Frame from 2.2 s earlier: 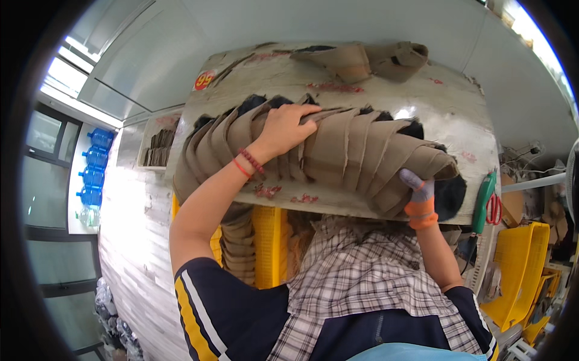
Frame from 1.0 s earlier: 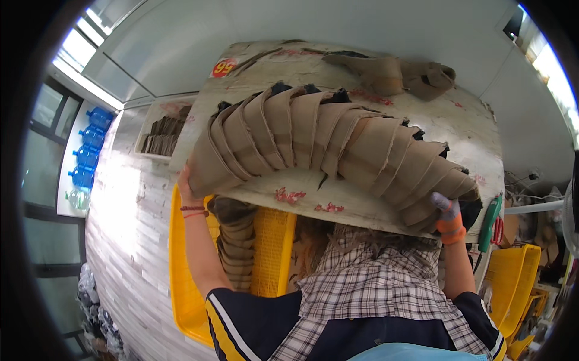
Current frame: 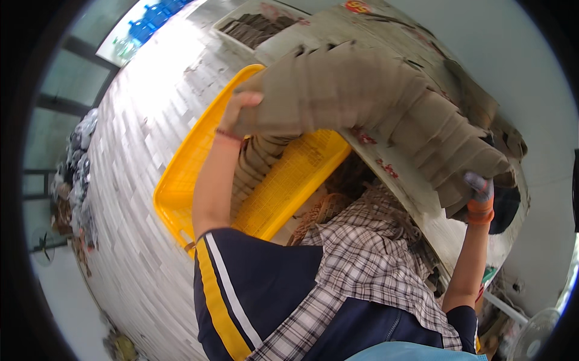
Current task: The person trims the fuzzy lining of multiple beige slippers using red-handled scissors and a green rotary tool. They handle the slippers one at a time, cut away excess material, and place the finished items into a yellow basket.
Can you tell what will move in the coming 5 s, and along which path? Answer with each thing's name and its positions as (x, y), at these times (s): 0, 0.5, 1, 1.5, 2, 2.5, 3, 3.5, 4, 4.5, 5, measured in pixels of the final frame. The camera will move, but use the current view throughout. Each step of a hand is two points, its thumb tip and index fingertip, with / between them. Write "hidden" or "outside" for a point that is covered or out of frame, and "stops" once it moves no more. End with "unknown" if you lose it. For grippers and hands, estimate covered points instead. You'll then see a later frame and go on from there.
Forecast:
long nested stack of beige slipper uppers: (380, 95) (207, 142) (235, 152) (225, 141) (232, 139) (232, 137) (249, 112) stops
beige fur-lined slipper upper: (473, 97) (473, 97) (473, 97) (473, 97) (473, 97) (473, 97) (473, 97) (473, 97) (473, 97) (473, 97) (463, 159)
beige fur-lined slipper upper: (509, 140) (509, 140) (509, 140) (509, 140) (509, 140) (509, 140) (509, 140) (509, 140) (509, 140) (505, 123) (516, 173)
left hand: (257, 94)/(274, 81) (167, 263)/(167, 239) (200, 219)/(199, 229) (268, 122)/(276, 109) (252, 123)/(252, 116) (249, 120)/(253, 107) (391, 154)/(400, 149) (414, 253)/(415, 261) (433, 191)/(441, 192) (471, 82)/(477, 65) (444, 152)/(454, 159)
right hand: (471, 175)/(472, 153) (247, 114)/(239, 116) (300, 135)/(307, 116) (388, 174)/(386, 160) (398, 176)/(397, 163) (383, 169)/(384, 157) (423, 298)/(437, 290) (334, 309)/(331, 311) (418, 327)/(420, 327) (505, 141)/(523, 139) (520, 182)/(521, 189)

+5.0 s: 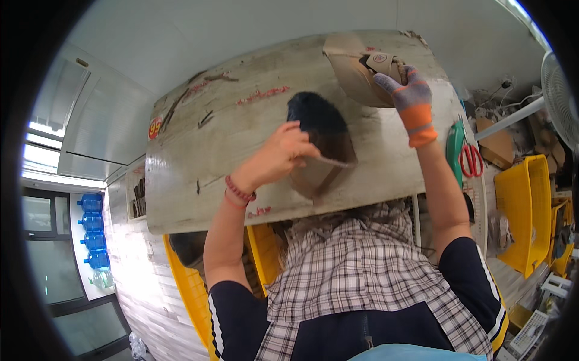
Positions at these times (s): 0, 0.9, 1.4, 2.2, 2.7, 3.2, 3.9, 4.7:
beige fur-lined slipper upper: (319, 144) (309, 130) (285, 151) (240, 167) (270, 175) (267, 174) (262, 170) (276, 167)
beige fur-lined slipper upper: (366, 74) (363, 123) (359, 138) (349, 143) (349, 143) (349, 143) (349, 143) (356, 141)
left hand: (302, 164)/(313, 157) (310, 175)/(304, 164) (303, 200)/(307, 190) (218, 217)/(218, 210) (227, 205)/(233, 195) (222, 202)/(229, 194) (217, 191)/(225, 187) (333, 175)/(335, 168)
right hand: (376, 75)/(391, 68) (382, 144)/(377, 136) (349, 178)/(360, 172) (393, 146)/(391, 139) (427, 169)/(433, 158) (411, 182)/(413, 171) (408, 180)/(410, 169) (459, 156)/(465, 148)

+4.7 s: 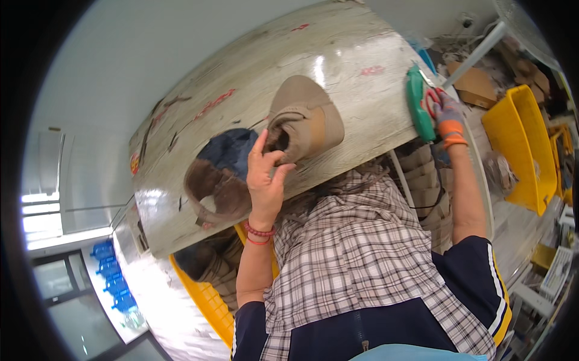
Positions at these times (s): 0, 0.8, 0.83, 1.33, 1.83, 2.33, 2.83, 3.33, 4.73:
beige fur-lined slipper upper: (222, 174) (222, 174) (222, 174) (222, 174) (222, 174) (222, 174) (222, 174) (235, 177) (245, 188)
beige fur-lined slipper upper: (305, 120) (287, 173) (288, 173) (293, 177) (297, 176) (296, 170) (358, 132) (387, 115) (297, 149)
red-handled scissors: (434, 96) (450, 127) (443, 129) (327, 181) (319, 177) (350, 165) (398, 140) (422, 130) (301, 146)
left hand: (285, 166)/(283, 157) (234, 219)/(238, 205) (235, 219)/(239, 203) (241, 218)/(245, 194) (247, 218)/(249, 194) (248, 217)/(250, 196) (269, 212)/(262, 197) (212, 232)/(214, 222) (216, 220)/(219, 208)
right hand: (436, 102)/(440, 91) (440, 118)/(443, 107) (432, 125)/(434, 109) (341, 186)/(341, 160) (331, 184)/(332, 163) (360, 179)/(368, 152) (384, 157)/(370, 127) (426, 128)/(409, 109) (296, 162)/(297, 134)

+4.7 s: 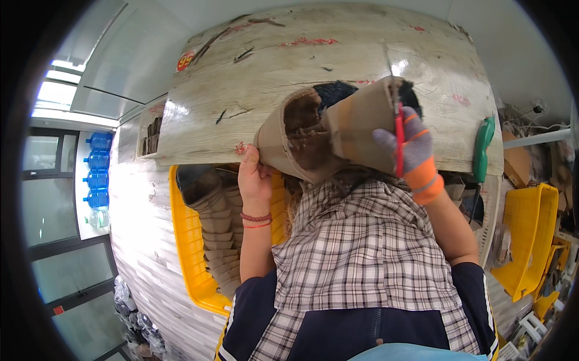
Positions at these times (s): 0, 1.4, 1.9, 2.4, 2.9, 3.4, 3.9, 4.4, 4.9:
beige fur-lined slipper upper: (297, 134) (269, 220) (194, 225) (202, 106) (200, 92) (186, 95) stops
beige fur-lined slipper upper: (366, 125) (293, 176) (169, 202) (212, 72) (222, 62) (207, 64) stops
red-handled scissors: (398, 122) (303, 212) (361, 128) (301, 106) stops
short nested stack of beige slipper uppers: hidden hidden hidden (479, 268) (479, 268) (479, 268) (479, 268) (436, 300) (447, 304)
left hand: (252, 149)/(259, 139) (273, 241)/(276, 224) (207, 243)/(210, 231) (196, 135)/(209, 131) (188, 121)/(195, 121) (174, 133)/(178, 129) (180, 119)/(183, 117) (187, 98)/(190, 98) (178, 87)/(181, 88)
right hand: (375, 134)/(387, 110) (296, 226)/(293, 206) (365, 129)/(372, 121) (428, 203)/(427, 189) (423, 288)/(423, 289) (430, 270)/(426, 278) (435, 252)/(438, 261) (405, 258)/(421, 261) (385, 261)/(408, 258)

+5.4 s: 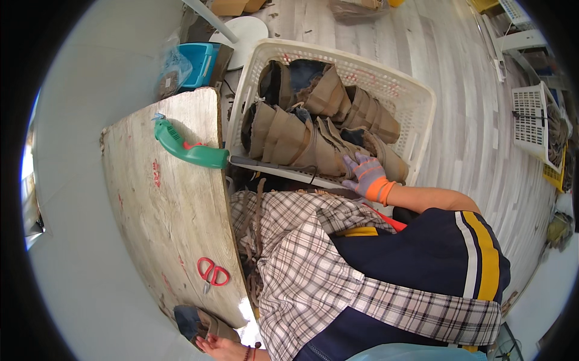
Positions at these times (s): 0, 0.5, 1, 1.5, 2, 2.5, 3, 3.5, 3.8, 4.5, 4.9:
beige fur-lined slipper upper: (219, 330) (219, 330) (219, 330) (219, 330) (219, 330) (219, 330) (219, 330) (219, 330) (219, 330) (213, 330) (190, 319)
beige fur-lined slipper upper: (194, 323) (194, 323) (194, 323) (194, 323) (194, 323) (194, 323) (194, 323) (194, 323) (194, 323) (189, 324) (166, 309)
green electric cutting tool: (185, 149) (185, 149) (185, 149) (176, 145) (155, 171) (180, 152) stops
short nested stack of beige slipper uppers: (371, 156) (359, 159) (361, 161) (348, 165) (354, 158) (346, 155) (388, 43) (114, 256) (156, 264) (165, 206) (162, 214)
left hand: (201, 343)/(195, 338) (176, 269)/(170, 257) (274, 99)/(263, 100) (242, 142)/(243, 126) (192, 165)/(184, 145) (333, 173)/(332, 164) (358, 217)/(324, 139) (147, 320)/(120, 333) (142, 271)/(128, 276) (226, 346)/(224, 339) (212, 323)/(212, 322)
right hand: (348, 181)/(348, 156) (350, 140)/(361, 122) (349, 133)/(352, 136) (350, 137)/(354, 142) (359, 132)/(361, 129) (388, 120)/(388, 121) (452, 54)/(438, 38) (108, 175)/(98, 182) (145, 214)/(142, 217) (171, 163)/(165, 154) (175, 172)/(166, 167)

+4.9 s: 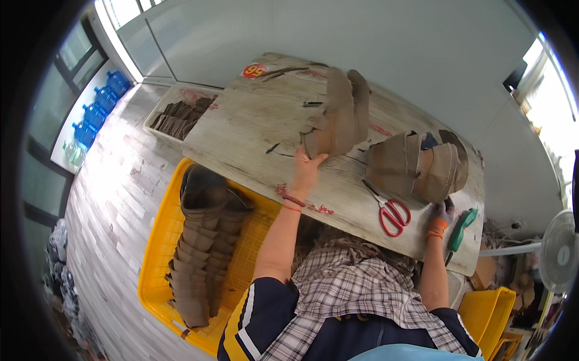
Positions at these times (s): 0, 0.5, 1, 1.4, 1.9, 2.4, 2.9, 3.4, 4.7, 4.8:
beige fur-lined slipper upper: (331, 125) (314, 128) (306, 127) (306, 127) (306, 127) (306, 127) (313, 121) (242, 200) (181, 171) (188, 175)
beige fur-lined slipper upper: (358, 110) (338, 110) (327, 104) (327, 104) (327, 104) (327, 104) (330, 106) (279, 174) (187, 188) (195, 191)
short nested stack of beige slipper uppers: (417, 166) (413, 165) (412, 166) (417, 170) (436, 168) (415, 153) (400, 143) stops
left hand: (324, 152)/(316, 147) (299, 138)/(296, 131) (326, 166)/(327, 162) (378, 156)/(380, 156) (395, 180)/(398, 174) (357, 160)/(352, 152) (301, 132)/(302, 130) (238, 218)/(235, 204) (199, 213)/(201, 202) (199, 213)/(200, 207)
right hand: (442, 202)/(445, 196) (442, 202)/(445, 196) (463, 161)/(470, 163) (457, 164)/(454, 167) (436, 195)/(443, 178) (431, 175)/(434, 168) (403, 169)/(411, 155) (263, 230)/(253, 204) (324, 194)/(321, 187) (325, 193)/(322, 187)

